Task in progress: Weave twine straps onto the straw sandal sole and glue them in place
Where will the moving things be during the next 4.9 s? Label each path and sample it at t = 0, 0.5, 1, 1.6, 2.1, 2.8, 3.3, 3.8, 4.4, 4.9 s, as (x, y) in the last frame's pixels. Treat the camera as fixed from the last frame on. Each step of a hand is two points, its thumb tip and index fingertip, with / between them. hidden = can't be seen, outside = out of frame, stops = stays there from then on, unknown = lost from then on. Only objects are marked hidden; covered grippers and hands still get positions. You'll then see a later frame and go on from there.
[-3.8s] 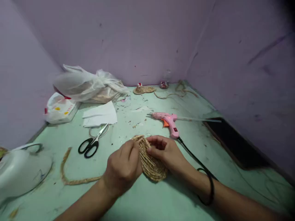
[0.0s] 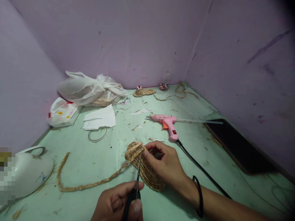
woven straw sandal sole: (147, 169) (147, 170) (147, 170) (146, 171) (146, 173) (147, 164) (146, 164) (144, 162) (149, 169) (149, 166)
braided twine length: (90, 185) (90, 185) (88, 183) (86, 188) (84, 190) (95, 179) (72, 193) (77, 190) (81, 193) (77, 191)
black-handled scissors: hidden hidden (128, 183) (127, 179) (131, 176) (92, 147) (90, 149) stops
right hand: (145, 152)/(143, 152) (146, 153)/(145, 154) (145, 155)/(145, 155) (143, 156)/(144, 156) (145, 155)/(141, 145) (146, 150)/(145, 142) (144, 149)/(143, 142) (144, 149)/(147, 145) (146, 152)/(144, 145) (146, 151)/(144, 144)

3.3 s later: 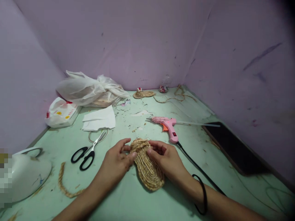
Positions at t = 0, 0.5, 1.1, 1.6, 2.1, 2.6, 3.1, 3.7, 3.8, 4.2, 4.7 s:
woven straw sandal sole: (147, 165) (146, 164) (150, 170) (151, 168) (151, 167) (148, 156) (144, 159) (141, 163) stops
braided twine length: (74, 195) (79, 192) (83, 195) (80, 193) (81, 194) (72, 188) (77, 189) (79, 191) (80, 190) (78, 191) (75, 191)
left hand: (138, 151)/(133, 142) (132, 155)/(134, 151) (145, 146)/(146, 142) (145, 146)/(148, 143) (145, 146)/(149, 143) (124, 153)/(128, 153) (130, 154)/(131, 157) (130, 153)/(133, 155) (130, 153)/(133, 155) (132, 152)/(133, 154) (132, 152)/(130, 150)
right hand: (146, 150)/(145, 144) (146, 151)/(148, 147) (147, 154)/(146, 147) (147, 153)/(145, 146) (148, 152)/(145, 146) (149, 146)/(152, 141) (145, 150)/(149, 144) (144, 153)/(150, 150) stops

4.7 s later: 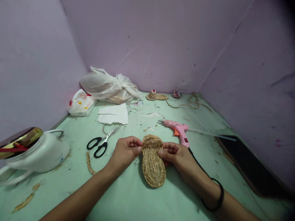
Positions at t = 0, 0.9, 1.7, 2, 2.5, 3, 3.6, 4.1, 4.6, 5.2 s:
woven straw sandal sole: (153, 161) (151, 170) (151, 171) (151, 172) (149, 166) (152, 166) (153, 165) (155, 156) (155, 150) (154, 150)
braided twine length: (93, 173) (95, 177) (96, 177) (97, 177) (112, 174) (117, 167) (122, 153) (128, 144) (124, 143) (124, 143)
black-handled scissors: (103, 141) (103, 141) (103, 141) (103, 141) (104, 141) (103, 140) (84, 114) (152, 169) (150, 169) (148, 170)
left hand: (144, 149)/(142, 147) (145, 154)/(142, 151) (144, 155)/(145, 150) (146, 154)/(147, 151) (97, 146)/(101, 143) (96, 150)/(103, 143) (91, 122)/(84, 108) (161, 182)/(159, 176) (157, 183)/(159, 173) (157, 188)/(159, 174)
right hand: (157, 152)/(160, 150) (153, 150)/(146, 148) (150, 156)/(149, 160) (150, 155)/(148, 159) (153, 153)/(151, 154) (158, 148)/(156, 152) (161, 145)/(158, 147) (161, 145)/(159, 150) (155, 152)/(155, 156) (154, 152)/(154, 155)

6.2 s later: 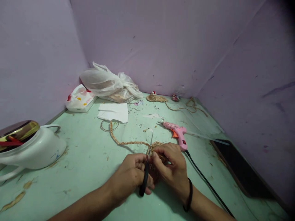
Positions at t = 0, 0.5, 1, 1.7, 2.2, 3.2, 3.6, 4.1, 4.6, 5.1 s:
woven straw sandal sole: (155, 161) (151, 168) (150, 168) (151, 168) (152, 167) (152, 169) (151, 169) stops
braided twine length: (124, 144) (130, 150) (118, 148) (121, 149) (119, 148) (114, 141) (117, 145) stops
black-handled scissors: (147, 165) (119, 128) (81, 124) (81, 132) stops
thin white tape roll: (110, 125) (110, 125) (110, 125) (112, 123) (104, 124) (146, 142) (148, 143) (146, 142) (144, 141) (143, 141)
left hand: (153, 185)/(156, 170) (125, 137)/(123, 128) (81, 130)/(80, 131) (112, 127)/(110, 130) (98, 127)/(101, 129) (138, 150)/(138, 155) (144, 155)/(147, 158) (145, 153)/(149, 157) (144, 153)/(150, 155) (143, 149)/(148, 153)
right hand: (155, 153)/(154, 158) (157, 149)/(155, 153) (154, 152)/(154, 153) (158, 152)/(157, 153) (158, 152)/(158, 154) (158, 154)/(155, 153) (156, 157)/(153, 157) (156, 156)/(153, 154) (155, 160)/(151, 160) (154, 161)/(150, 160)

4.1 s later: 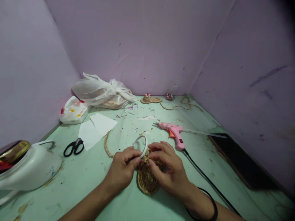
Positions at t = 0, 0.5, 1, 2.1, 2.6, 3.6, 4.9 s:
thin white tape roll: (140, 147) (138, 146) (137, 146) (140, 147) (137, 148) (118, 133) (118, 133)
left hand: (141, 159)/(146, 162) (140, 158)/(147, 160) (138, 155)/(145, 158) (141, 158)/(147, 161) (138, 154)/(141, 157) (143, 156)/(149, 160) (148, 159)/(147, 168)
right hand: (152, 160)/(148, 159) (151, 165)/(146, 165) (150, 166)/(146, 166) (153, 157)/(150, 160) (152, 159)/(151, 163) stops

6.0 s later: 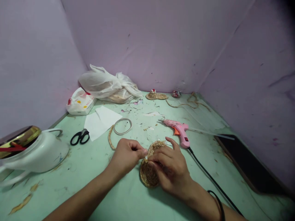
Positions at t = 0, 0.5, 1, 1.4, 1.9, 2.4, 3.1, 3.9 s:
woven straw sandal sole: (150, 168) (158, 166) (158, 167) (156, 167) (155, 167) (154, 167) (153, 168) (156, 167)
small white tape piece: (146, 158) (154, 157) (162, 150) (155, 152) (155, 154) (154, 154) (151, 156) (155, 152)
left hand: (147, 152)/(144, 157) (152, 169)/(156, 168) (152, 163)/(157, 160) (153, 149)/(154, 161) (152, 157)/(153, 164) (148, 146)/(151, 140) (153, 154)/(151, 159) (149, 153)/(154, 155)
right hand: (154, 162)/(151, 164) (157, 156)/(156, 163) (162, 147)/(163, 155) (161, 150)/(158, 153) (159, 151)/(160, 160) (160, 156)/(161, 161) (158, 156)/(154, 160) (159, 153)/(154, 152)

